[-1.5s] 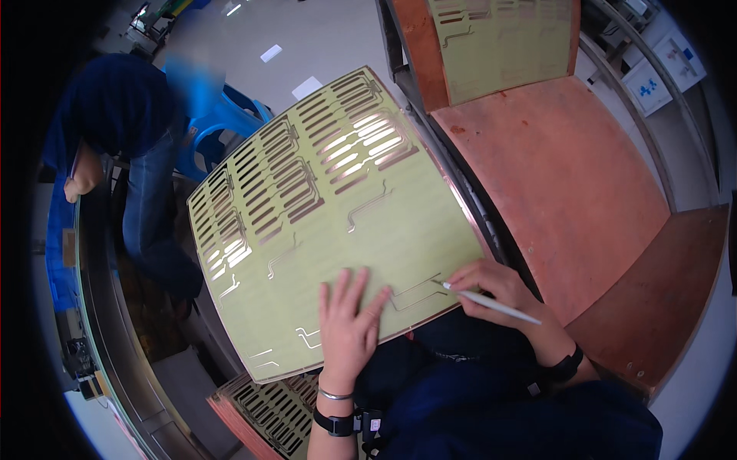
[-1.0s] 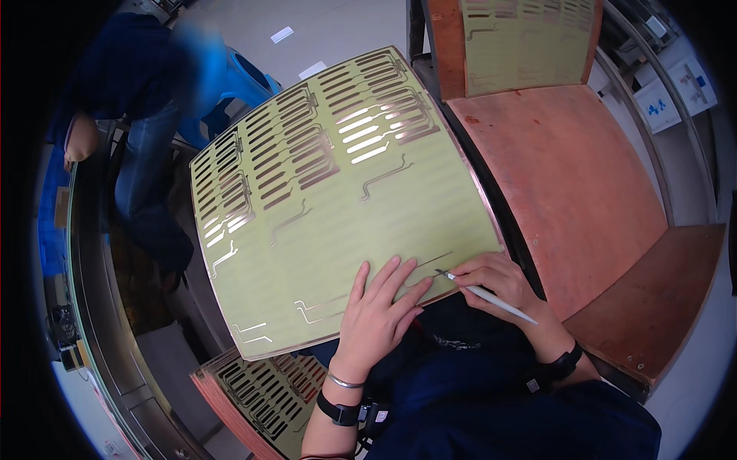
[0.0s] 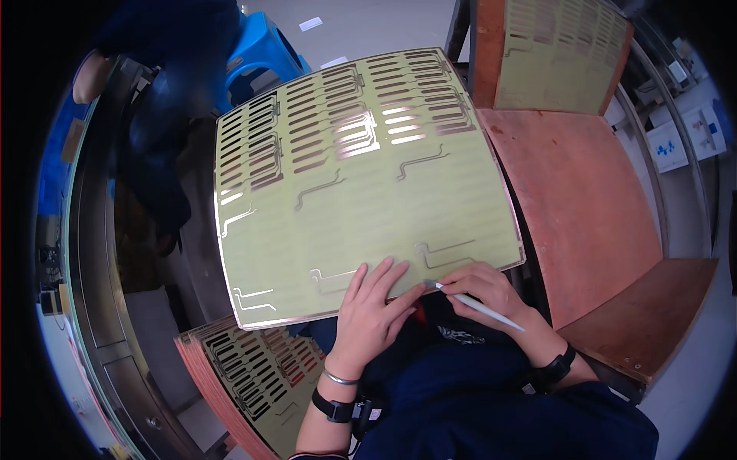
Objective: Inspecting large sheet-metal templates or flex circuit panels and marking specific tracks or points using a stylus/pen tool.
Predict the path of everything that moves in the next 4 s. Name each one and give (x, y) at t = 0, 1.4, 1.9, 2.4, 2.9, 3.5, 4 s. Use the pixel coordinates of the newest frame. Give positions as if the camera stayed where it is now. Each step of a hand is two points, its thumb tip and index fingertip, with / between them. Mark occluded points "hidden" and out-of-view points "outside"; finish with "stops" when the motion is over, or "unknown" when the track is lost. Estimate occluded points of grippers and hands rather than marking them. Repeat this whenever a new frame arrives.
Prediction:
white pen-style craft knife: (476, 305) (525, 254) (522, 237) (513, 211) (452, 217) (353, 231) (353, 230)
green circuit panel with copper tracks: (362, 185) (334, 182) (320, 183) (324, 181) (322, 182) (305, 183) (307, 182)
left hand: (410, 311)/(423, 286) (460, 278)/(467, 241) (230, 287)/(225, 282) (233, 281)/(236, 285) (450, 326)/(459, 286) (336, 257)/(332, 232) (334, 259)/(329, 235)
right hand: (452, 298)/(450, 292) (499, 238)/(500, 229) (497, 221)/(493, 212) (508, 198)/(504, 172) (432, 200)/(422, 172) (337, 229)/(320, 218) (338, 232)/(325, 220)

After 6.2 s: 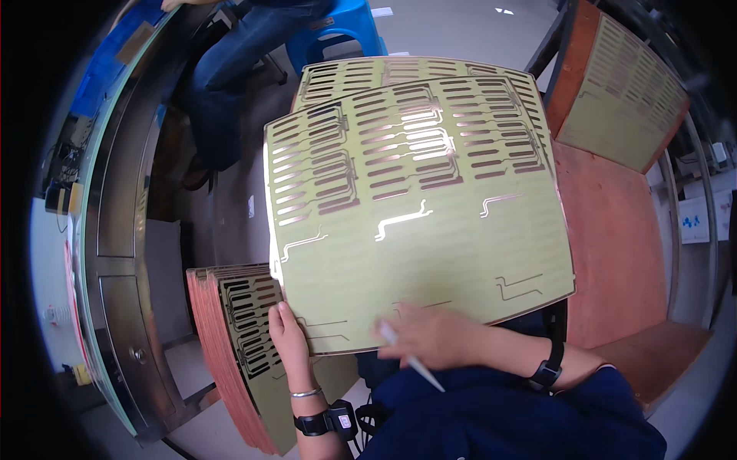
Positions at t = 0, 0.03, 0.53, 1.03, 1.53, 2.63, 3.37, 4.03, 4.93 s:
white pen-style craft knife: (411, 359) (406, 368) (471, 295) (475, 295) (476, 293) (480, 288) (472, 307) hidden (494, 227)
left hand: (279, 305)/(292, 318) (280, 303)/(296, 314) (287, 301)/(303, 304) (421, 312)/(433, 291) (421, 309)/(436, 286) (423, 315)/(434, 289) (441, 334)/(451, 315) unknown
right hand: (411, 354)/(400, 339) (403, 381)/(390, 367) (448, 292)/(435, 271) (456, 289)/(446, 279) (457, 288)/(446, 279) (459, 284)/(448, 276) (453, 304)/(444, 293) unknown

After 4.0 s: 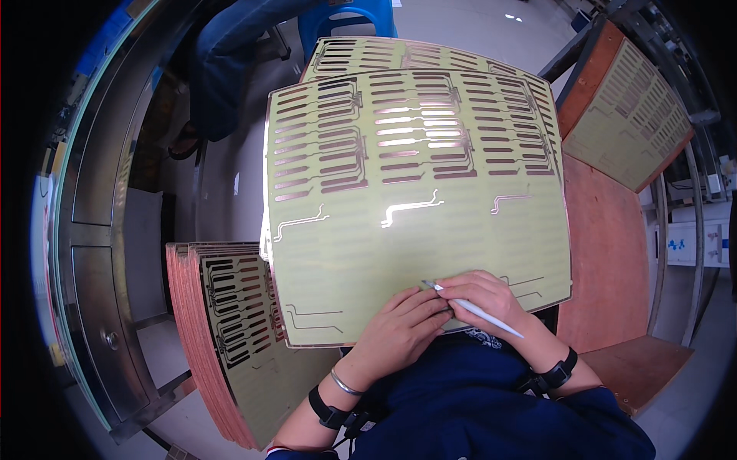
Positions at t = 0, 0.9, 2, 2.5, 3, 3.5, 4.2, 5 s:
white pen-style craft knife: hidden (499, 230) (572, 256) (588, 253) (577, 266) (575, 225) (571, 226) (538, 145)
green circuit panel with copper tracks: hidden (413, 197) (443, 192) (449, 176) (431, 194) (433, 191) (414, 196) (408, 215)

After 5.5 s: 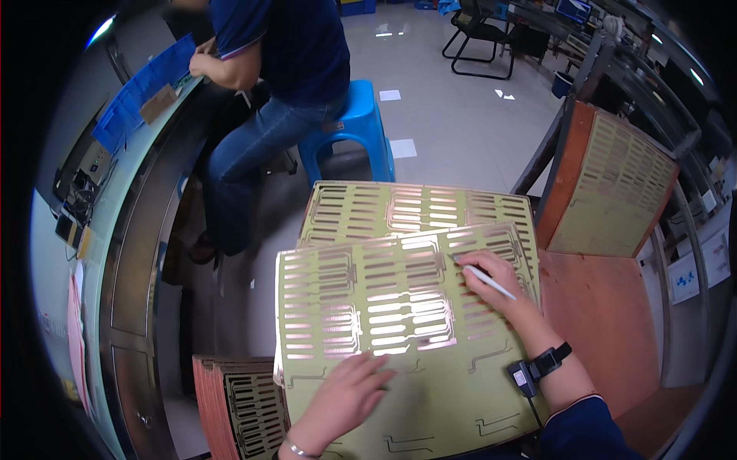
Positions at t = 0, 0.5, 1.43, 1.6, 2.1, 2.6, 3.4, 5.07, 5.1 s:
white pen-style craft knife: (485, 277) (480, 276) (528, 284) (560, 297) (564, 305) (580, 289) (584, 297) (588, 316) (587, 317)
green circuit panel with copper tracks: (401, 345) (401, 338) (415, 339) (407, 341) (415, 330) (416, 321) (411, 325) (411, 318) (409, 317)
left hand: (379, 393)/(391, 372) (454, 300)/(457, 273) (302, 346)/(291, 320) (282, 384)/(268, 363) (291, 400)/(307, 405) (295, 398)/(308, 408) (266, 344)/(280, 344) (300, 371)/(298, 363) (299, 371)/(297, 362)
right hand: (467, 274)/(464, 263) (463, 269)/(461, 259) (508, 274)/(500, 259) (549, 277)/(546, 259) (548, 296)/(545, 289) (564, 271)/(555, 267) (567, 272)/(554, 273) (575, 305)/(567, 293) (575, 304)/(567, 292)

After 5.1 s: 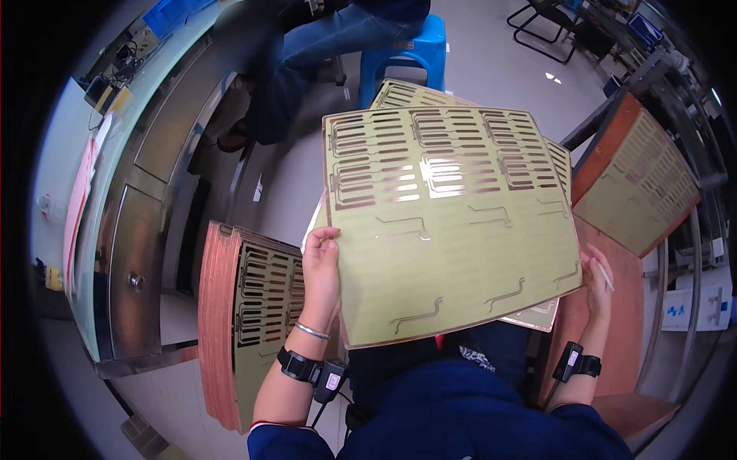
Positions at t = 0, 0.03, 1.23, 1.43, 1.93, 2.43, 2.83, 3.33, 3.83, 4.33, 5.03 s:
white pen-style craft knife: (603, 271) (603, 272) (450, 316) (450, 314) (496, 292) (515, 319) (503, 336) (507, 283) (493, 280) (489, 280) (586, 288)
left hand: (333, 242)/(334, 232) (332, 242)/(333, 231) (398, 321)/(414, 305) (399, 320)/(414, 304) (409, 316)/(414, 278) (452, 341)/(457, 328) (445, 344)/(441, 342) (448, 296)/(456, 281) (450, 294)/(464, 268) (445, 288)/(457, 258) (439, 329)/(473, 312)
right hand: (596, 255)/(589, 245) (596, 254)/(589, 244) (436, 309)/(422, 301) (436, 309)/(422, 300) (472, 286)/(464, 275) (499, 324)/(491, 321) (473, 348)/(466, 341) (486, 270)/(484, 259) (476, 270)/(475, 259) (473, 269)/(474, 255) (586, 272)/(588, 263)

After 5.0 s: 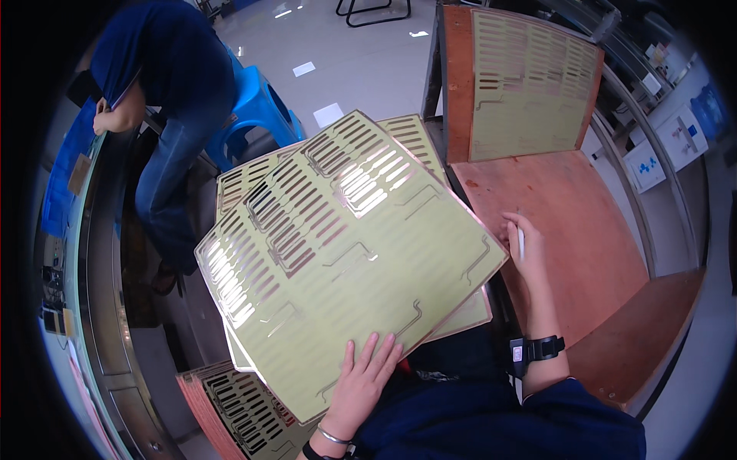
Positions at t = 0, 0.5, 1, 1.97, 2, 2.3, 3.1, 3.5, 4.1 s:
white pen-style craft knife: (521, 240) (505, 236) (525, 241) (502, 299) (502, 299) (503, 294) (548, 265) (519, 267) (453, 328)
green circuit panel with copper tracks: (340, 264) (348, 267) (352, 267) (349, 251) (350, 251) (352, 246) (353, 257) (330, 270) (326, 281)
left hand: (379, 374)/(399, 345) (348, 388)/(352, 355) (272, 383)/(254, 356) (458, 315)/(472, 284) (457, 315)/(471, 284) (457, 312)/(472, 280) (473, 374)/(491, 355) (246, 380)/(232, 368) (380, 373)/(386, 351)
right hand: (510, 225)/(507, 214) (482, 247)/(482, 231) (510, 216)/(498, 212) (485, 291)/(486, 279) (485, 291)/(486, 279) (485, 286)/(485, 275) (531, 249)/(526, 238) (501, 252)/(495, 236) (438, 327)/(426, 317)

